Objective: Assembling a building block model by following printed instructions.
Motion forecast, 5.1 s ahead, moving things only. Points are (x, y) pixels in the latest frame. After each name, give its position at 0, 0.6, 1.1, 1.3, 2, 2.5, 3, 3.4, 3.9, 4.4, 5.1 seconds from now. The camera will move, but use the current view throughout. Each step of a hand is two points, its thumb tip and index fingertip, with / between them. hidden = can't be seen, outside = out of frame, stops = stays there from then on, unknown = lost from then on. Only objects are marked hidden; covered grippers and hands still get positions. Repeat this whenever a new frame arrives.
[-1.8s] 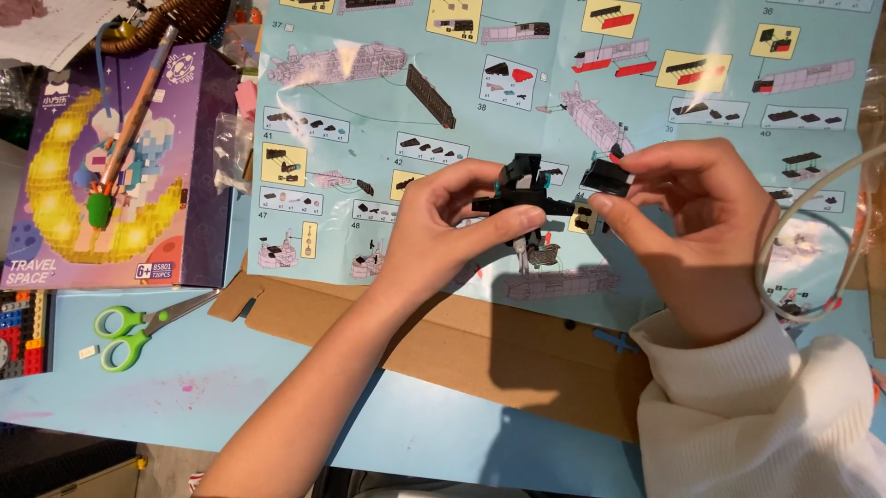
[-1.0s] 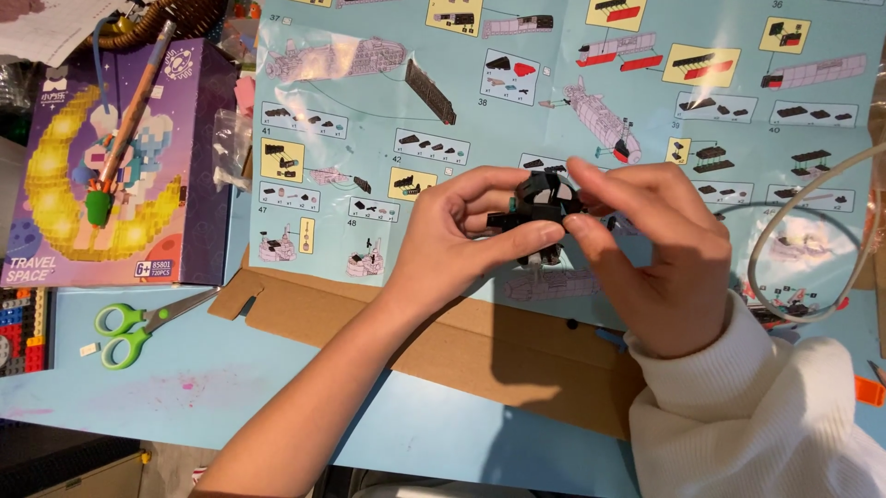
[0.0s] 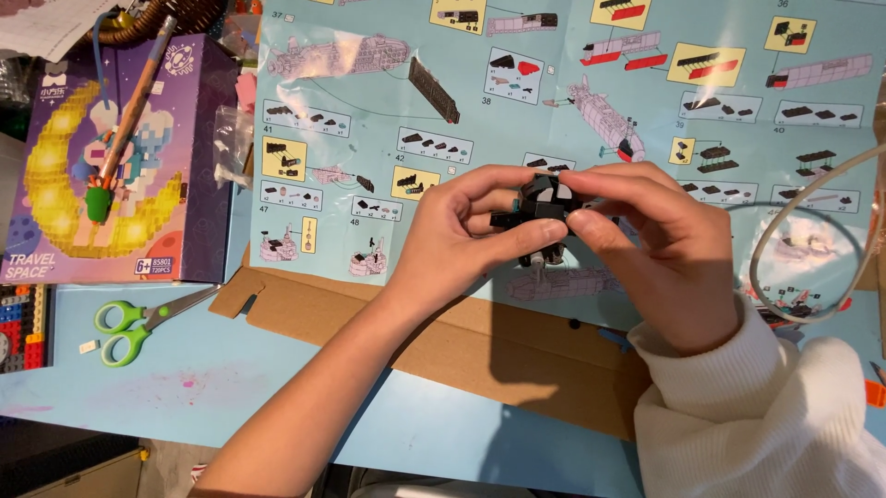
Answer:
black building block assembly: (537, 221) (541, 236) (539, 223) (541, 220) (538, 223) (541, 225) (548, 248) (550, 252) (550, 240) (536, 237) (545, 239)
small black curved block piece: (554, 194) (562, 199) (558, 190) (558, 194) (555, 196) (558, 197) (568, 210) (574, 212) (569, 196) (543, 206) (551, 207)
left hand: (554, 228)/(550, 180) (547, 211)/(550, 197) (556, 240)/(557, 179) (567, 247)/(559, 174) (564, 251)/(557, 174) (552, 234)/(551, 190) (551, 219)/(562, 218) (549, 231)/(571, 213) (548, 216)/(537, 207) (532, 195)/(531, 208) (556, 244)/(565, 206)
right hand: (580, 215)/(571, 182) (585, 206)/(568, 177) (591, 223)/(582, 190) (590, 229)/(594, 198) (593, 224)/(590, 202) (593, 220)/(584, 196) (590, 214)/(584, 193) (600, 215)/(589, 196) (601, 193)/(577, 184) (576, 204)/(551, 200) (572, 211)/(563, 218)

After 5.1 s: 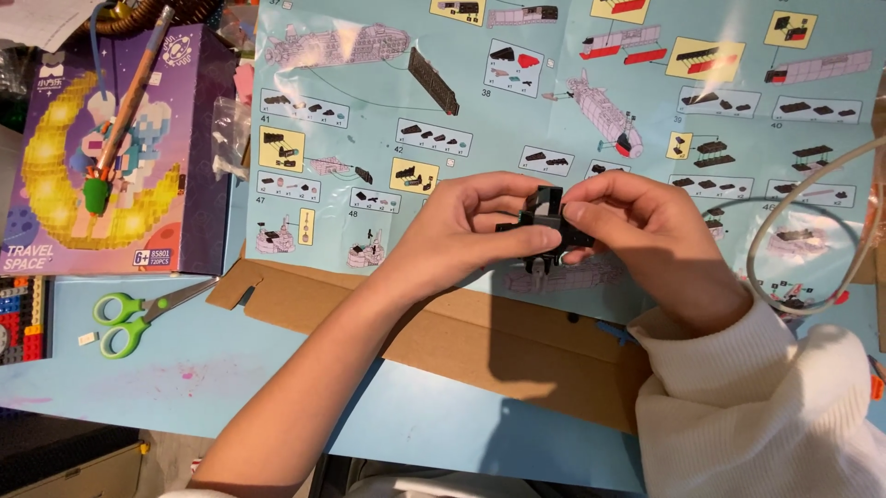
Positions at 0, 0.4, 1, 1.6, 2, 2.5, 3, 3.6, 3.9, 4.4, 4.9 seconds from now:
black building block assembly: (543, 232) (541, 226) (536, 246) (540, 244) (529, 216) (537, 207) stops
left hand: (553, 237)/(563, 200) (526, 206)/(551, 190) (527, 223)/(555, 220) (529, 227)/(552, 219) (511, 191)/(545, 193) (519, 182)/(546, 180) (525, 186)/(538, 170) (521, 181)/(534, 161) (523, 185)/(532, 164) (523, 188)/(527, 165) (528, 190)/(538, 168)
right hand: (570, 205)/(560, 212) (581, 201)/(564, 200) (547, 292)/(553, 223) (545, 293)/(566, 231) (555, 261)/(565, 185) (560, 241)/(559, 161) (572, 217)/(555, 159) (567, 220)/(552, 161) (569, 213)/(555, 160) (566, 221)/(554, 170) (562, 219)/(552, 166)

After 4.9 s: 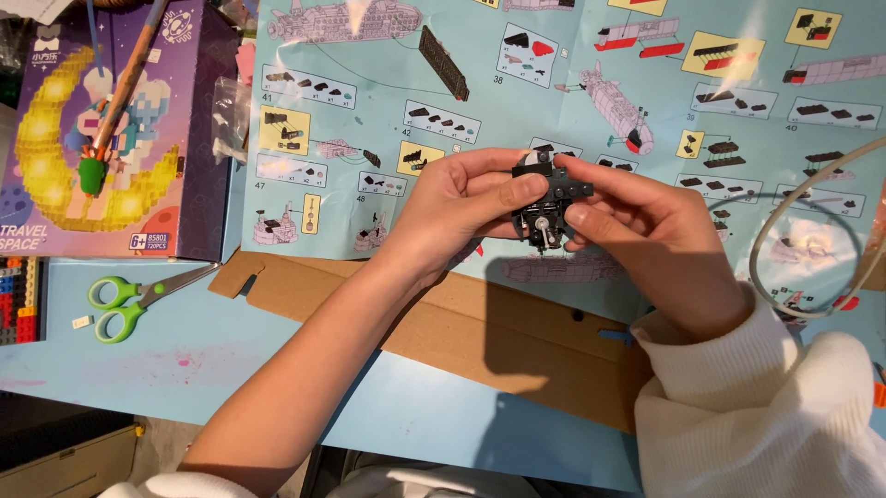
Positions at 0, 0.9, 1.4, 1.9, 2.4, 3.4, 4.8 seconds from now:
black building block assembly: (544, 203) (546, 200) (552, 203) (556, 209) (553, 205) (569, 222) (514, 150)
small black curved block piece: hidden (546, 158) (553, 167) (564, 186) (552, 169) (568, 180) (500, 112)
left hand: (539, 183)/(549, 161) (550, 211)/(551, 146) (560, 225)/(558, 149) (567, 244)/(565, 164) (553, 218)/(559, 157) (545, 209)/(567, 166) (504, 145)/(507, 94)
right hand: (571, 214)/(563, 160) (577, 216)/(572, 161) (581, 224)/(576, 168) (592, 226)/(595, 177) (582, 229)/(577, 169) (591, 223)/(532, 238) (569, 223)/(567, 192)

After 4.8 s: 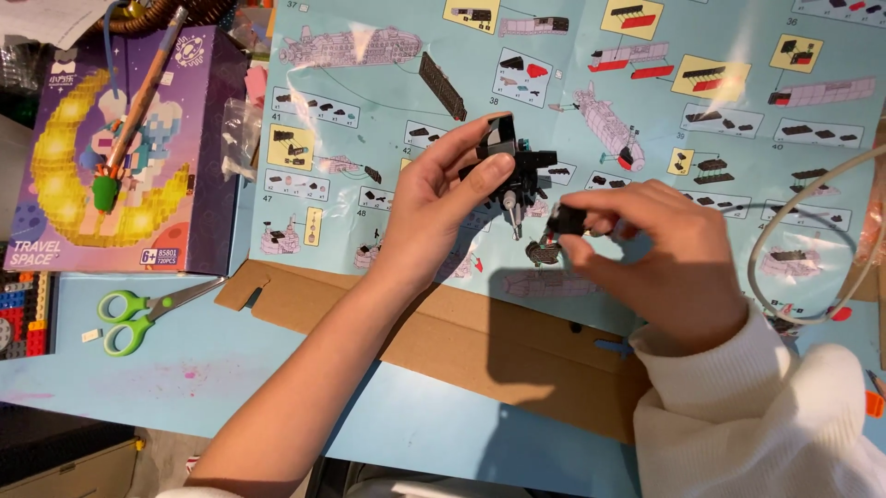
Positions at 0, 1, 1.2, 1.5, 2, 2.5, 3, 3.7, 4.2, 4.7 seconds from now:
black building block assembly: (515, 169) (553, 227) (547, 220) (545, 221) (548, 225) (554, 234) (554, 239) (541, 247) (542, 244) (547, 230)
small black curved block piece: (566, 220) (578, 201) (577, 193) (567, 196) (567, 198) (572, 204) (570, 207) (574, 211) (583, 205) (570, 203)
left hand: (505, 164)/(507, 116) (560, 234)/(569, 184) (556, 223)/(562, 171) (557, 231)/(559, 177) (557, 225)/(564, 180) (554, 220)/(569, 191) (553, 223)/(542, 213) (540, 190)/(550, 211) (529, 176)/(540, 215) (560, 237)/(560, 191)
right hand: (568, 237)/(566, 208) (601, 207)/(577, 179) (593, 210)/(587, 173) (597, 207)/(576, 183) (590, 212)/(576, 186) (589, 206)/(571, 188) (590, 212)/(567, 191) (581, 222)/(572, 197) (600, 203)/(579, 190) (594, 220)/(578, 191)

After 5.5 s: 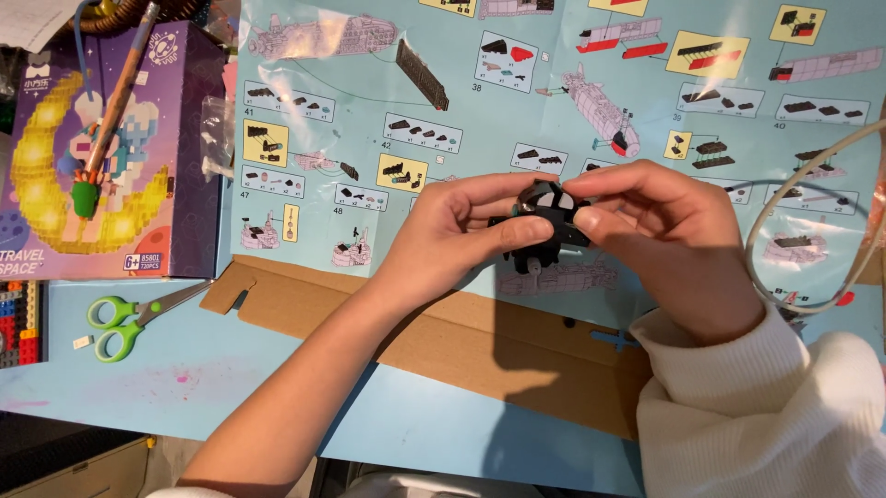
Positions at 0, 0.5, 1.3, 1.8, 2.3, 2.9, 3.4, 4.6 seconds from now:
black building block assembly: (537, 227) (543, 240) (540, 246) (542, 241) (521, 242) (525, 233) (542, 205) (511, 240)
small black curved block piece: (562, 199) (567, 207) (566, 215) (563, 209) (567, 209) hidden hidden (560, 241)
left hand: (545, 226)/(565, 181) (543, 216)/(568, 195) (545, 225)/(573, 201) (547, 217)/(547, 219) (525, 217)/(506, 206) (517, 190)/(520, 194) (513, 200)/(539, 157) (501, 229)/(520, 193)
right hand: (585, 214)/(574, 189) (585, 208)/(568, 197) (569, 222)/(571, 212) (571, 211)/(563, 201) (580, 214)/(572, 198) (553, 234)/(544, 206) (570, 216)/(566, 186) (568, 248)/(560, 216)

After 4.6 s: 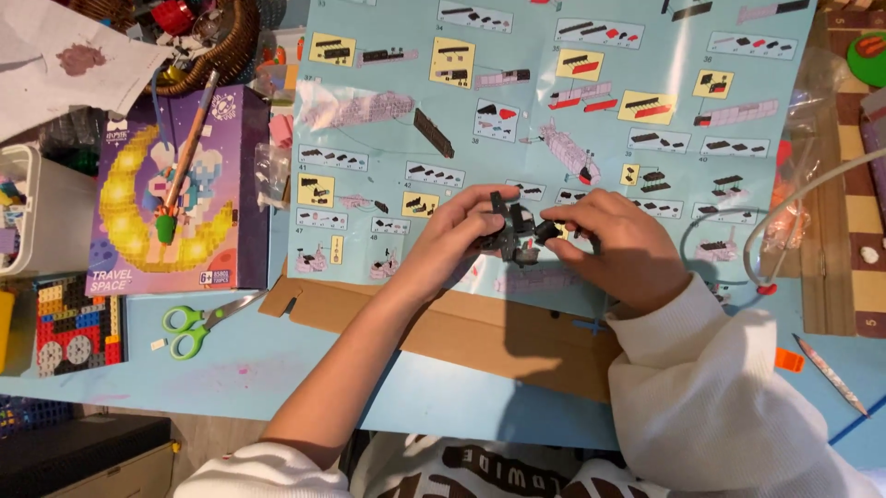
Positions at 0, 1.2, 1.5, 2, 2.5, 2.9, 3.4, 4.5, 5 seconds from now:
black building block assembly: (509, 231) (519, 196) (523, 196) (512, 185) (521, 190) (530, 196) (522, 195) (533, 199) (533, 198)
small black curved block piece: (547, 231) (548, 208) (521, 304) (540, 323) (559, 239) (579, 200) (578, 203) (552, 214) (550, 216)
left hand: (502, 222)/(516, 195) (507, 192)/(523, 168) (511, 188)/(524, 171) (488, 165)/(500, 182) (497, 174)/(513, 184) (517, 200)/(535, 177) (529, 219)/(531, 182) (536, 236)/(538, 185) (537, 236)/(541, 189)
right hand: (555, 238)/(548, 214) (556, 220)/(562, 212) (554, 211)/(572, 172) (554, 348)/(532, 322) (575, 240)/(563, 230) (595, 208)/(596, 198) (577, 222)/(583, 206) (564, 225)/(564, 209) (564, 230)/(567, 214)

